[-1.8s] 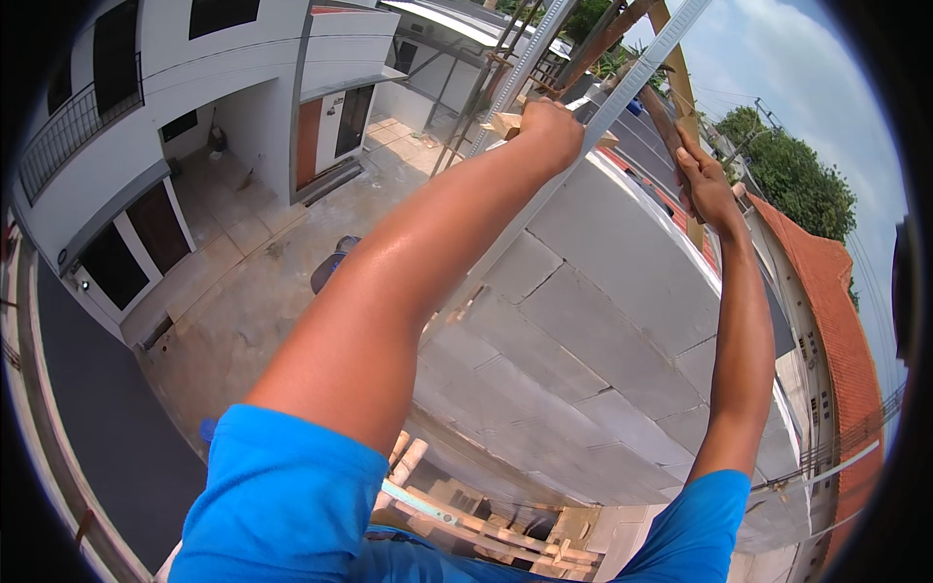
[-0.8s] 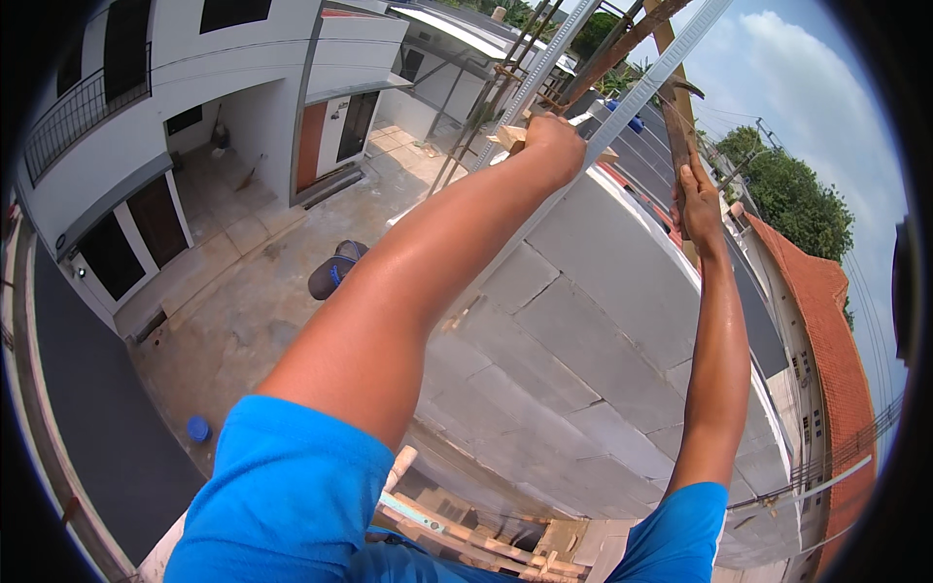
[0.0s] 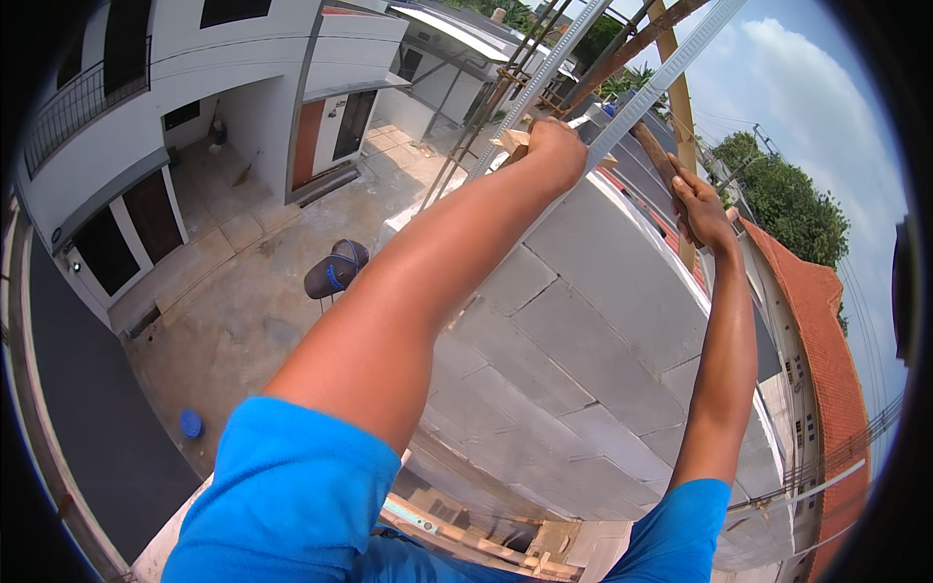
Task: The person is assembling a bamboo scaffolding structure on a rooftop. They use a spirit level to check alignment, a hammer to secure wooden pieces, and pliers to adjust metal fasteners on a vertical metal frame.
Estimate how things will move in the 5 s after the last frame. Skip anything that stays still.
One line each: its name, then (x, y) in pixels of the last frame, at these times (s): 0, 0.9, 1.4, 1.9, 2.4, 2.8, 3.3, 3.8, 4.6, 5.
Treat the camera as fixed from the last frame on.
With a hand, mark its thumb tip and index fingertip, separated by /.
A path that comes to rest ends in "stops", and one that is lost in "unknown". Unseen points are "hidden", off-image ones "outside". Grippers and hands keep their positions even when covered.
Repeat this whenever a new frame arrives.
claw hammer with wooden handle: (659, 160) (652, 159) (653, 162) (668, 150) (645, 163) (671, 195) (652, 225) (651, 226) (651, 243) (651, 243)
left hand: (563, 160)/(563, 155) (565, 156)/(565, 151) (566, 157)/(563, 154) (564, 158)/(561, 154) (560, 152)/(558, 149) (554, 153)/(553, 142) (413, 420)/(424, 398) (225, 545)/(222, 546) (221, 547)/(222, 544) (248, 575)/(256, 582)
right hand: (676, 181)/(672, 160) (673, 185)/(667, 164) (665, 179)/(661, 156) (680, 170)/(676, 148) (661, 183)/(655, 161) (674, 220)/(673, 208) (669, 249)/(668, 230) (665, 233)/(675, 224) (523, 97)/(551, 100) (525, 91)/(553, 96)

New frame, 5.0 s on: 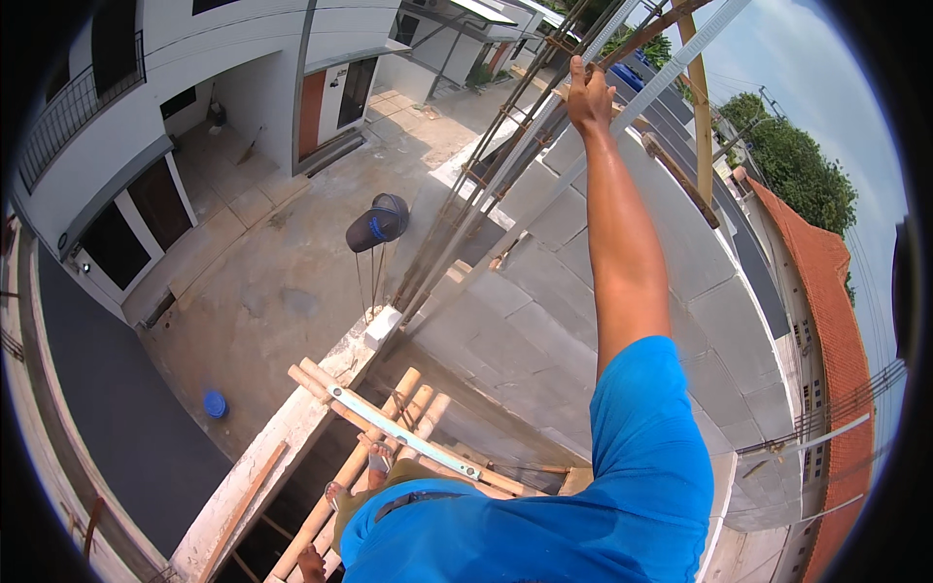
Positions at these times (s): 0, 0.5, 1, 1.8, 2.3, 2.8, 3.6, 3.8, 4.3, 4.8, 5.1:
left hand: (306, 539)/(315, 546) (289, 495)/(292, 496) (288, 508)/(296, 516) unknown
right hand: (577, 60)/(593, 64) (577, 60)/(586, 64) (565, 146)/(579, 137) (457, 454)/(460, 448) (441, 506)/(444, 504) (413, 475)/(417, 469) (434, 508)/(436, 502) (464, 546)/(466, 547) outside/(439, 582) outside outside

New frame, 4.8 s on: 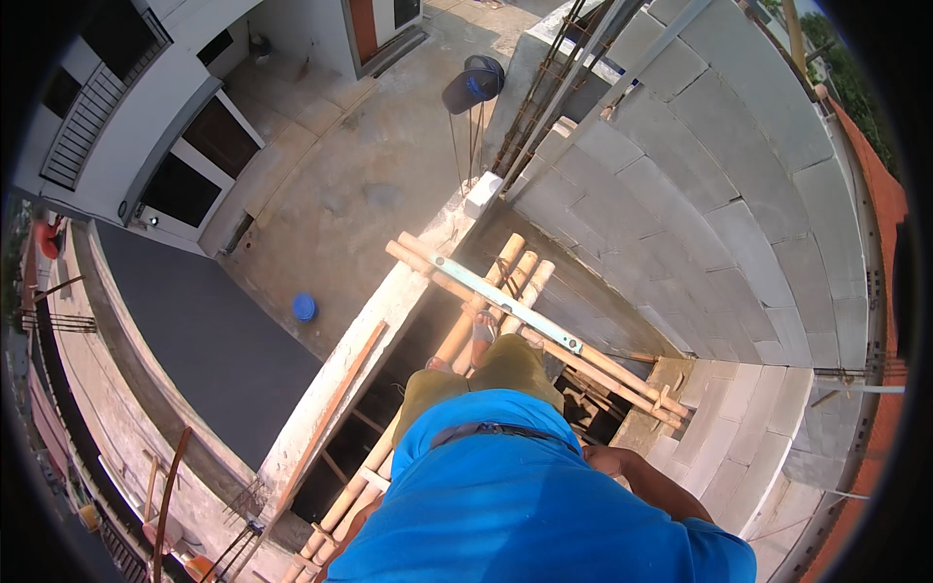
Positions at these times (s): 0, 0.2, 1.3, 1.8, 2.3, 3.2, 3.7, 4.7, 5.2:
bundle of thin tie wire: hidden hidden hidden (527, 282) (527, 282) (530, 269) (496, 253) (489, 268) (498, 274)
left hand: (407, 512)/(412, 507) (396, 501)/(403, 498) (459, 425)/(447, 440) (417, 370)/(415, 379) (430, 316)/(426, 318) (494, 284)/(490, 284) (495, 247)/(500, 248) (475, 251)/(479, 254) (487, 259)/(490, 257)
right hand: (572, 473)/(564, 471) (566, 459)/(562, 462) (514, 352)/(527, 353) (497, 329)/(502, 331) (504, 280)/(506, 275) (529, 269)/(530, 268) (505, 263)/(507, 260) (592, 273)/(594, 271) (591, 263)/(595, 264)

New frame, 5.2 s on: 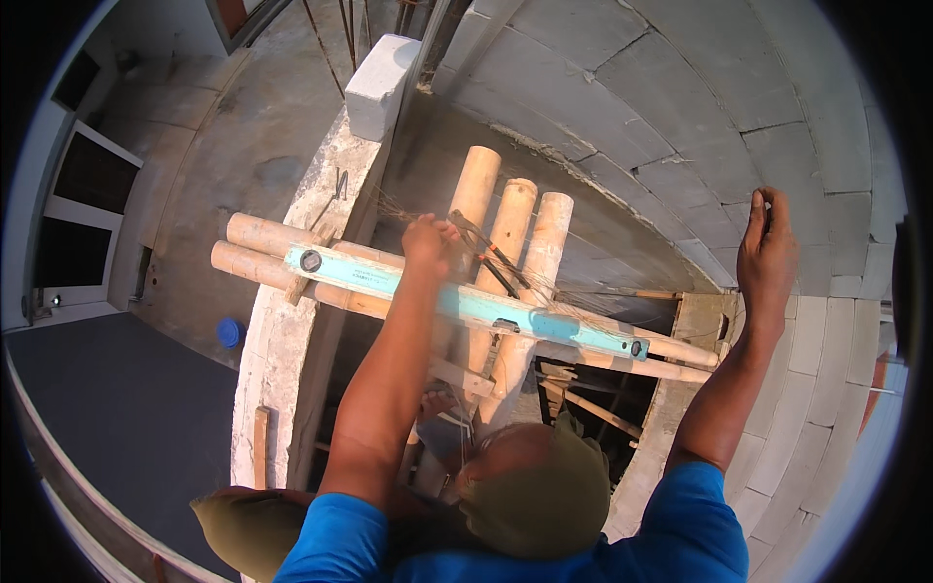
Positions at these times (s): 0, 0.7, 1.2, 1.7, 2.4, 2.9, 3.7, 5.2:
bundle of thin tie wire: (464, 248) (475, 252) (527, 279) (527, 279) (527, 279) (527, 279) (527, 279) hidden
single strand of tie wire: (761, 197) (604, 226) (678, 140) (745, 162) (800, 188) hidden hidden (131, 291)
left hand: (426, 220)/(432, 214) (445, 229)/(450, 227) (476, 238)/(468, 221) (588, 263)/(568, 240) (578, 316)/(587, 264) (572, 314)/(551, 299) (26, 247)/(39, 232) (108, 304)/(121, 268)
right hand: (759, 196)/(759, 196) (609, 229)/(609, 227) (683, 141)/(688, 142) unknown

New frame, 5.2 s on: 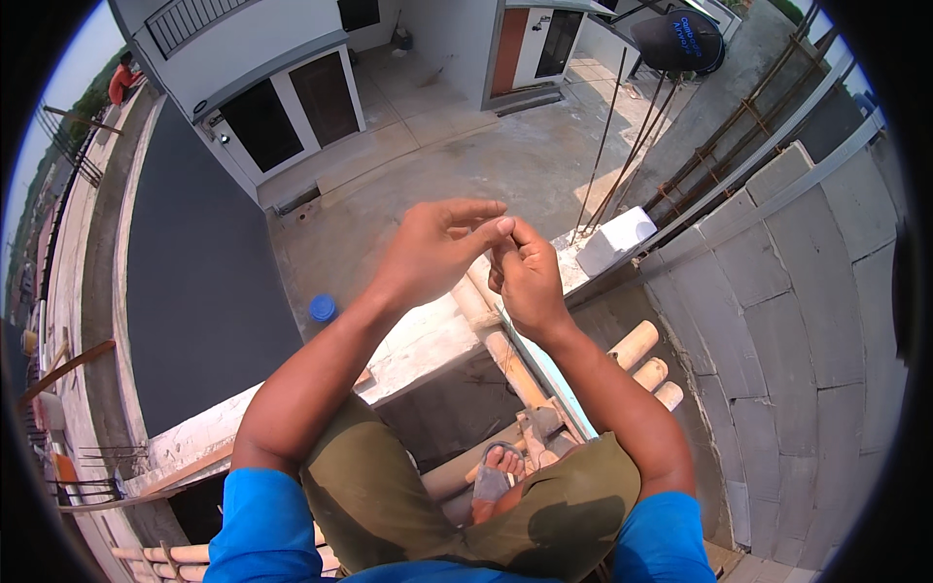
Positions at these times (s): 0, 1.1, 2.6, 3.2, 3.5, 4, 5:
single strand of tie wire: (504, 226) (515, 223) (432, 249) (450, 254) (443, 258) (376, 258) (372, 312)
left hand: (498, 216)/(493, 208) (508, 232)/(511, 248) (417, 172)/(441, 184) (443, 187)/(470, 188) (434, 190)/(454, 192) (290, 171)/(296, 173) (243, 186)/(248, 186)
right hand: (498, 222)/(476, 231) (523, 204)/(519, 183) (434, 268)/(424, 282) (444, 274)/(433, 288) (439, 282)/(428, 284) (457, 321)/(460, 340) (459, 365)/(434, 378)

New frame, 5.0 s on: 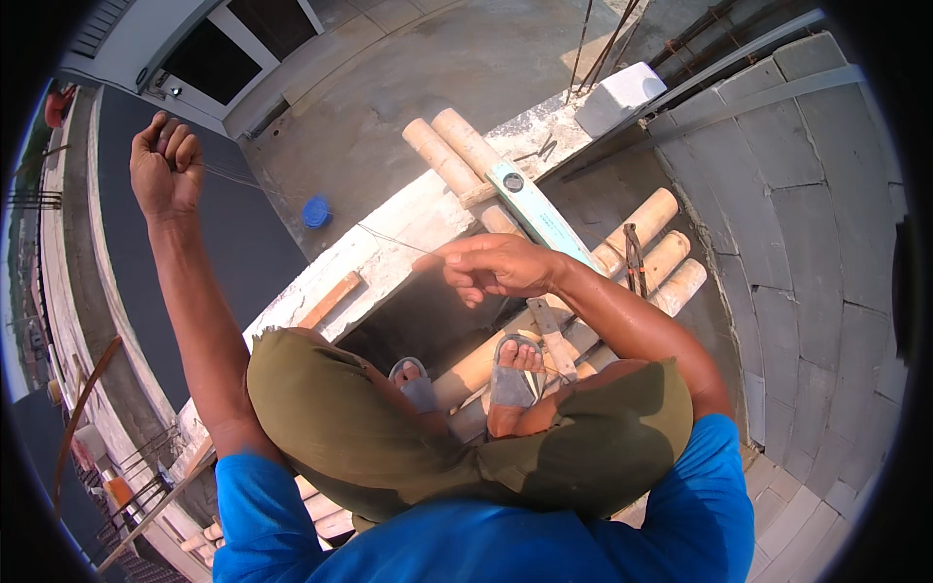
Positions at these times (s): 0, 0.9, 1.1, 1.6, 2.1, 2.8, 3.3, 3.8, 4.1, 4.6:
single strand of tie wire: (328, 213) (358, 193) (346, 172) (426, 174) (463, 192) (465, 210) (462, 229) (465, 196) (459, 209) (449, 194)
left hand: (156, 124)/(160, 122) (211, 151)/(219, 135) (210, 145)/(204, 140) (304, 169)/(305, 166) (456, 184)/(450, 188) (458, 208)/(455, 220) (463, 223)/(461, 235) (432, 199)/(434, 213) (431, 214)/(435, 216) (354, 168)/(343, 177)
right hand: (449, 257)/(422, 277) (477, 224)/(479, 222) (485, 212)/(489, 213) (512, 167)/(518, 179) (471, 201)/(481, 197) (470, 226)/(488, 222) (469, 237)/(489, 241) (503, 198)/(507, 197) (499, 216)/(493, 208) (567, 234)/(569, 234)

